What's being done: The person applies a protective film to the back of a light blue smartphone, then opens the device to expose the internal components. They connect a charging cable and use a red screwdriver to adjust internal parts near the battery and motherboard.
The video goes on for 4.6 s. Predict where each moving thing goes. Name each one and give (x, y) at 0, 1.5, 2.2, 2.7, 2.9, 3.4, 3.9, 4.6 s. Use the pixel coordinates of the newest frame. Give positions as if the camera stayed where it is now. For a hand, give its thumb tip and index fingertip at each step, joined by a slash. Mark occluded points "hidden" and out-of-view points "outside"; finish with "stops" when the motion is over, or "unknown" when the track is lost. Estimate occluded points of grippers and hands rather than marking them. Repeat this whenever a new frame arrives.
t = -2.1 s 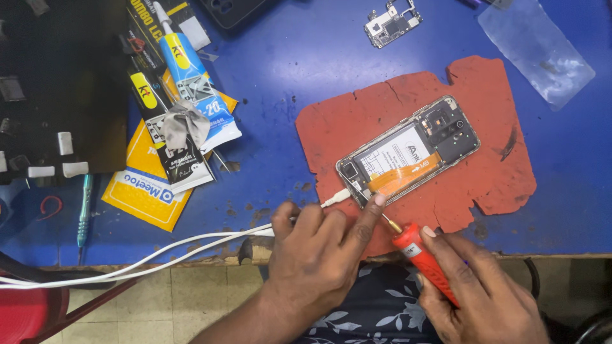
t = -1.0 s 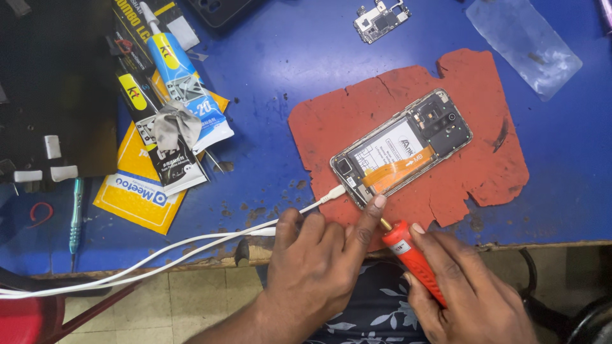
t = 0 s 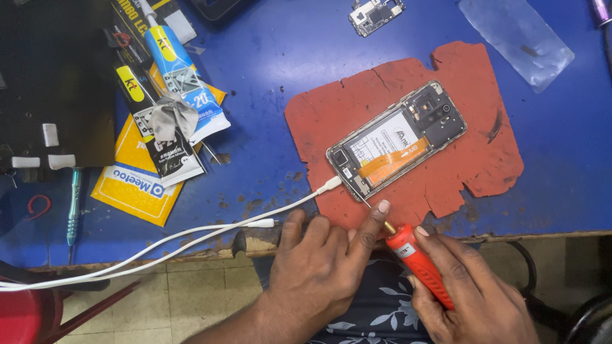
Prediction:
red electric screwdriver tool: (417, 260) (419, 275) (418, 274) (412, 271) (410, 267) (407, 262) (407, 261) (427, 239)
left hand: (355, 247)/(376, 201) (364, 249)/(385, 203) (365, 249)/(386, 202) (361, 247)/(384, 195) (358, 241)/(381, 189) (360, 235)/(384, 184) (359, 235)/(383, 183) (358, 233)/(373, 178)
right hand: (416, 284)/(425, 233) (420, 299)/(429, 247) (418, 299)/(429, 247) (412, 295)/(425, 242) (408, 291)/(422, 239) (405, 285)/(420, 233) (405, 285)/(418, 232) (438, 262)/(443, 206)

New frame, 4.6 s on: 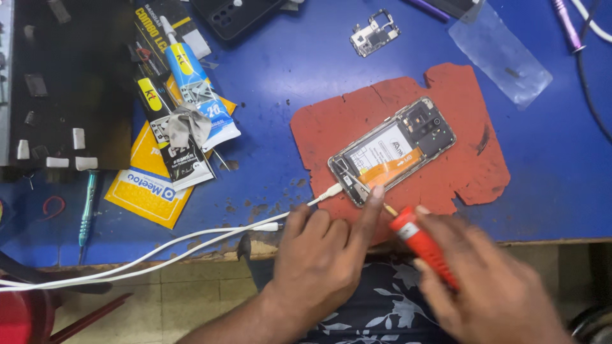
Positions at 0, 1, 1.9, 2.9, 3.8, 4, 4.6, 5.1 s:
red electric screwdriver tool: (419, 243) (509, 152) (518, 151) (525, 153) (504, 153) (498, 152) (494, 149) (470, 147)
left hand: (355, 237)/(369, 184) (341, 195)/(336, 116) (342, 201)/(337, 123) (342, 205)/(336, 124) (341, 202)/(335, 125) (341, 200)/(336, 124) (341, 194)/(340, 130) (340, 195)/(347, 140)
right hand: (430, 265)/(433, 211) (527, 168)/(515, 129) (534, 169)/(522, 129) (541, 171)/(526, 131) (519, 167)/(501, 132) (513, 168)/(494, 134) (507, 167)/(488, 129) (486, 169)/(467, 129)

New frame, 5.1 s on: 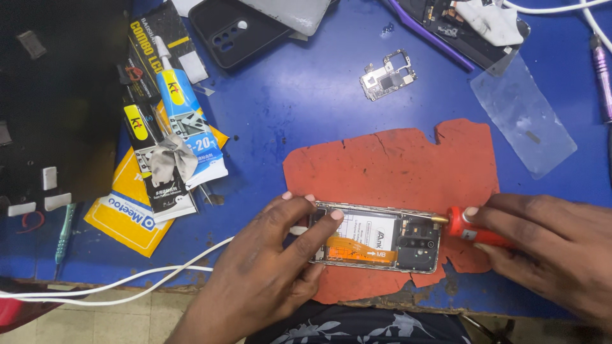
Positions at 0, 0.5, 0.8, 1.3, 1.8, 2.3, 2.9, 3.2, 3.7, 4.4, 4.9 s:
red electric screwdriver tool: (472, 227) (461, 226) (452, 223) (439, 221) (430, 214) (405, 141) (379, 144) (365, 140) (360, 172) (546, 295) (553, 292)
left hand: (319, 267)/(334, 217) (319, 263)/(330, 228) (320, 263)/(329, 230) (319, 265)/(329, 230) (318, 268)/(329, 231) (312, 267)/(328, 231) (313, 268)/(322, 236) (311, 266)/(305, 218) (315, 268)/(311, 205) (325, 263)/(319, 198) (330, 261)/(319, 200)
right hand: (484, 253)/(473, 209) (467, 252)/(458, 211) (461, 254)/(451, 211) (447, 249)/(439, 208) (449, 243)/(427, 199) (434, 158)/(396, 146) (409, 158)/(368, 152) (403, 153)/(361, 148) (406, 187)/(353, 179) (550, 313)/(558, 285) (554, 304)/(558, 280)

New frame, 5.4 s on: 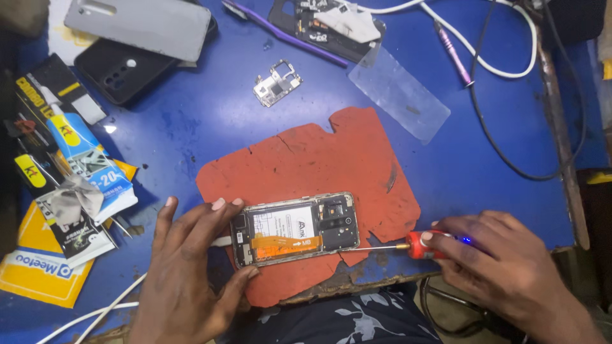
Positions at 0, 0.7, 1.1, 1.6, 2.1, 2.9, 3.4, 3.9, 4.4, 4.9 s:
opened smartphone with exposed battery: (295, 230) (294, 227) (288, 227) (287, 229) (286, 230) (287, 230) (290, 229) (299, 233) (302, 220) (307, 219)
red electric screwdriver tool: (435, 246) (418, 246) (412, 245) (415, 245) (426, 243) (398, 249) (378, 253) (362, 262) (423, 248) (416, 251)
left hand: (253, 271)/(228, 202) (253, 267)/(226, 203) (252, 267)/(218, 203) (250, 269)/(217, 205) (249, 270)/(216, 206) (252, 270)/(222, 204) (234, 270)/(226, 202) (259, 272)/(238, 204) (284, 269)/(243, 238) (295, 268)/(252, 242)
right hand: (440, 261)/(433, 236) (425, 261)/(417, 237) (419, 266)/(408, 233) (422, 263)/(416, 236) (431, 258)/(426, 234) (402, 263)/(396, 241) (388, 272)/(375, 245) (371, 278)/(359, 252) (417, 257)/(437, 228) (411, 265)/(429, 232)

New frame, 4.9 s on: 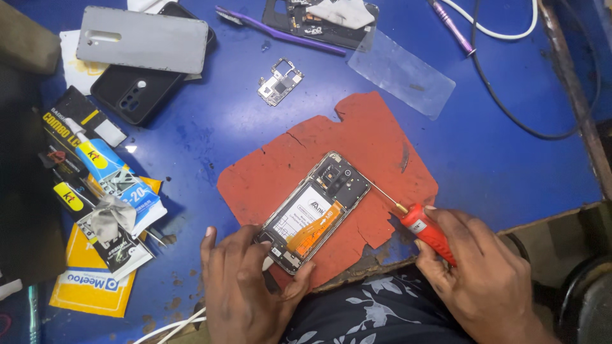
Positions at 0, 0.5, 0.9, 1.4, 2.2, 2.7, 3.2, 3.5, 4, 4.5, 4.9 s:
red electric screwdriver tool: (427, 230) (427, 232) (429, 238) (431, 244) (433, 251) (446, 244) (442, 240) (431, 242) (431, 241) (420, 229) (412, 224)
right hand: (423, 245)/(435, 209) (424, 246)/(437, 210) (425, 251)/(439, 218) (426, 258)/(445, 223) (425, 265)/(444, 230) (432, 257)/(456, 225) (431, 252)/(454, 221) (429, 252)/(443, 221) (427, 251)/(446, 220) (416, 244)/(431, 209) (410, 237)/(423, 201)

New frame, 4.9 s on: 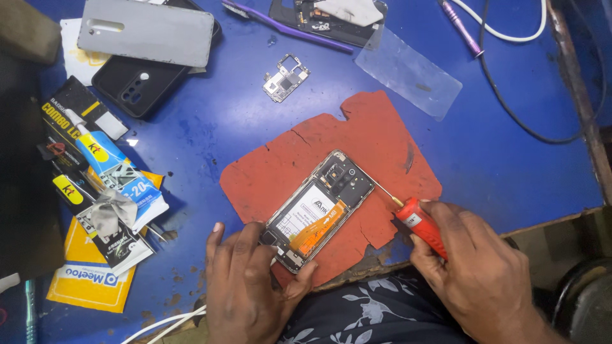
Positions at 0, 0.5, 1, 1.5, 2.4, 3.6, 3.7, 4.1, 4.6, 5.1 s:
opened smartphone with exposed battery: (318, 212) (318, 211) (317, 212) (320, 210) (309, 188) (307, 204) (308, 202) (311, 200) (317, 204) (317, 204)
red electric screwdriver tool: (420, 225) (417, 221) (410, 214) (460, 158) (509, 138) stops
white charging cable: (177, 324) (177, 324) (177, 324) (177, 324) (152, 284) (142, 285) stops
purple precision screwdriver: (461, 30) (461, 30) (461, 30) (461, 30) (446, 12) (364, 152) (364, 155) (360, 155) (303, 176) (311, 174)
left hand: (312, 264)/(270, 246) (313, 264)/(269, 246) (311, 264)/(269, 245) (304, 261)/(268, 235) (251, 225)/(247, 213) (321, 237)/(316, 167) (319, 237)/(313, 179) (322, 233)/(312, 189) (272, 120)/(271, 102) (303, 150)/(309, 136)
right hand: (417, 238)/(431, 202) (411, 234)/(430, 199) (405, 227)/(417, 192) (444, 172)/(470, 131) (461, 23)/(477, 19) (358, 162)/(354, 119) (360, 166)/(356, 126) (354, 164)/(348, 133) (352, 175)/(310, 172) (361, 183)/(315, 185)

